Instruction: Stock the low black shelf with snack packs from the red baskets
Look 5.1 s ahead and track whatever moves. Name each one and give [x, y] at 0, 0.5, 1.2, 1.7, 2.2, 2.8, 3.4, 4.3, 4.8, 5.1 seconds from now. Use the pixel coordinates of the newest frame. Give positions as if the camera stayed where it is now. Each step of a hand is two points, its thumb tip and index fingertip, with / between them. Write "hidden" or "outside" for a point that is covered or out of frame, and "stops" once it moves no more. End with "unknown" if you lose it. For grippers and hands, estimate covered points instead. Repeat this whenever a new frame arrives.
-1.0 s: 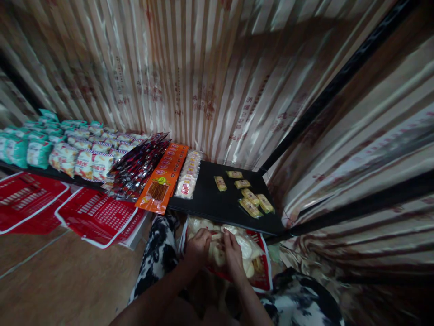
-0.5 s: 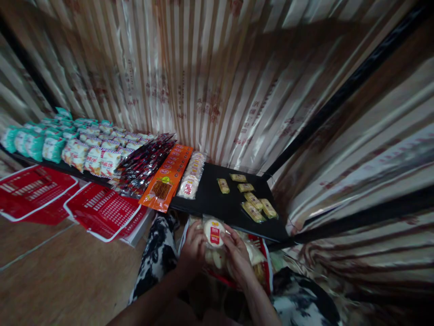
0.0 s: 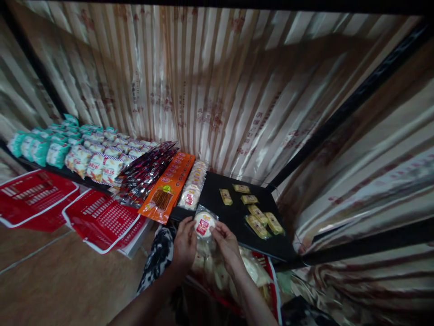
round white cake pack with red label: [204, 225] [188, 205] stops
round white cake pack with red label: hidden hidden hidden hidden hidden [227, 229] [215, 198] [222, 188] [228, 189] [227, 180]
small yellow rectangular snack pack: [226, 197] [226, 197] [226, 197] [226, 197] [226, 197] [226, 197] [232, 190] [246, 195] stops
left hand: [192, 232]/[196, 223] [185, 215]/[184, 203] [189, 220]/[188, 206] [224, 279]/[232, 271] [241, 281]/[241, 266] [224, 236]/[223, 225] [213, 201]/[209, 196] [220, 189]/[219, 184] [223, 186]/[225, 183] [224, 183]/[224, 175]
right hand: [210, 228]/[211, 223] [194, 205]/[194, 203] [205, 214]/[205, 212] [263, 279]/[265, 274] [253, 270]/[255, 266] [252, 232]/[249, 227] [231, 183]/[229, 180] [228, 187]/[229, 184] [230, 189]/[226, 184] [228, 181]/[227, 182]

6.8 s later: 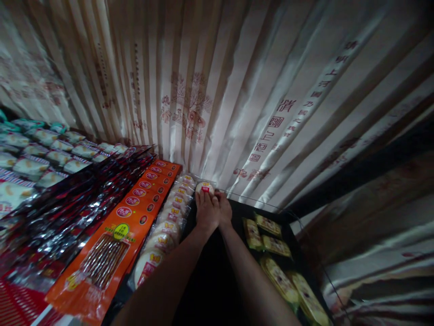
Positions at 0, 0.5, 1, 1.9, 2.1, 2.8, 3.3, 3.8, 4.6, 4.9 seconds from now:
round white cake pack with red label: hidden hidden hidden hidden hidden outside [232, 306] [224, 259] [205, 197] [204, 195]
left hand: [213, 201]/[212, 195] [224, 247]/[227, 235] outside outside outside outside outside/[213, 300] [218, 278]/[210, 268] [214, 215]/[210, 204] [212, 211]/[208, 202]
right hand: [214, 198]/[214, 195] [224, 246]/[220, 231] outside outside outside outside [247, 314]/[243, 302] [232, 272]/[231, 267] [212, 202]/[214, 201] [211, 200]/[213, 198]

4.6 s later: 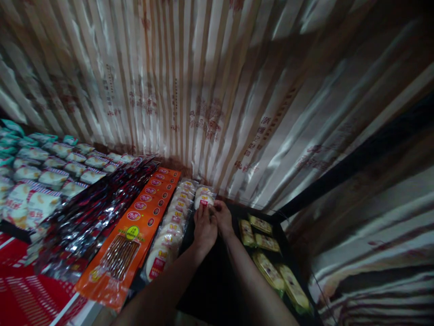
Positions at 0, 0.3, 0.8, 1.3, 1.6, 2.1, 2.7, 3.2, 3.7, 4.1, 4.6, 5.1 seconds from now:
round white cake pack with red label: hidden hidden hidden hidden hidden hidden hidden outside outside [216, 294] [206, 229] [201, 211]
left hand: [212, 217]/[209, 207] [211, 213]/[207, 205] [210, 212]/[211, 205] [231, 266]/[239, 262] outside outside outside outside outside [205, 300]/[210, 271] [203, 259]/[205, 233] [203, 237]/[202, 216]
right hand: [210, 205]/[212, 205] [210, 203]/[211, 201] [209, 203]/[211, 203] [234, 265]/[228, 250] outside outside outside outside outside/[230, 325] [223, 291]/[219, 284] [214, 232]/[211, 229] [209, 214]/[208, 212]

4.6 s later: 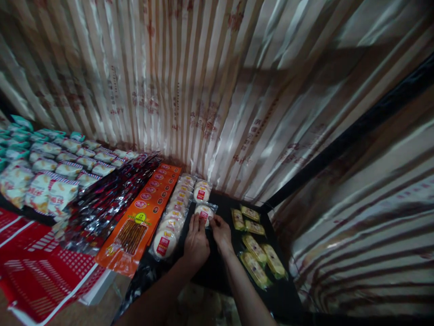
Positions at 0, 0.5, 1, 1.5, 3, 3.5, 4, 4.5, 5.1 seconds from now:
round white cake pack with red label: [204, 215] [200, 200] [199, 200] [199, 202] [199, 202] [199, 202] [199, 202] [199, 202] hidden
round white cake pack with red label: hidden hidden hidden hidden outside [211, 298] [211, 266] [201, 222] [198, 207]
left hand: [202, 239]/[203, 218] [201, 222]/[201, 205] [202, 218]/[201, 205] [209, 240]/[215, 235] outside/[208, 315] [202, 306]/[187, 268] [205, 279]/[195, 254] [203, 253]/[203, 229] [201, 233]/[199, 214]
right hand: [211, 218]/[208, 216] [206, 203]/[206, 202] [206, 202]/[207, 203] [219, 234]/[219, 227] outside outside/[225, 309] [219, 273]/[216, 265] [208, 223]/[212, 221] [205, 209]/[206, 207]

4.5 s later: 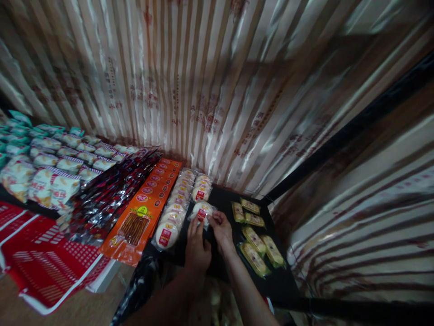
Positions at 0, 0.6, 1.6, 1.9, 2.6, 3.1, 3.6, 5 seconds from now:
round white cake pack with red label: [202, 215] [199, 201] [198, 204] [198, 204] [198, 204] [198, 204] [198, 204] hidden
round white cake pack with red label: hidden hidden hidden hidden [207, 322] [209, 318] [209, 290] [198, 210]
left hand: [204, 245]/[204, 222] [202, 226]/[200, 207] [202, 315]/[212, 306] outside/[189, 301] [196, 314]/[194, 298] [216, 325]/[223, 322] [204, 283]/[214, 295] [199, 228]/[199, 216]
right hand: [209, 216]/[213, 214] [206, 202]/[207, 201] [220, 290]/[215, 281] [209, 325]/[208, 305] outside/[222, 310] [219, 313]/[223, 289] [219, 289]/[226, 266] [203, 217]/[204, 217]

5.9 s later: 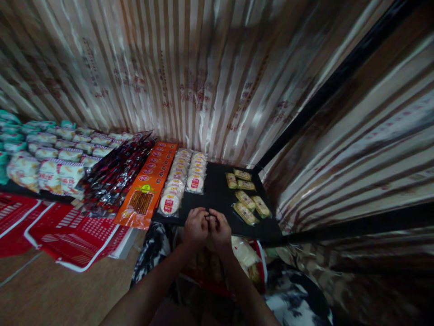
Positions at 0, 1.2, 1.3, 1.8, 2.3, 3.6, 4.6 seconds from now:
round white cake pack with red label: hidden hidden hidden [216, 248] [209, 231] [196, 192] [195, 191]
left hand: [202, 219]/[209, 216] [210, 261]/[214, 250] [212, 263]/[217, 255] [202, 250]/[199, 238] [205, 239]/[204, 242] [197, 212]/[198, 195] [187, 248]/[188, 229]
right hand: [213, 218]/[209, 213] [214, 263]/[211, 257] [217, 264]/[213, 260] [227, 255]/[219, 250] [211, 244]/[212, 236] [201, 189]/[203, 181] [203, 246]/[199, 237]

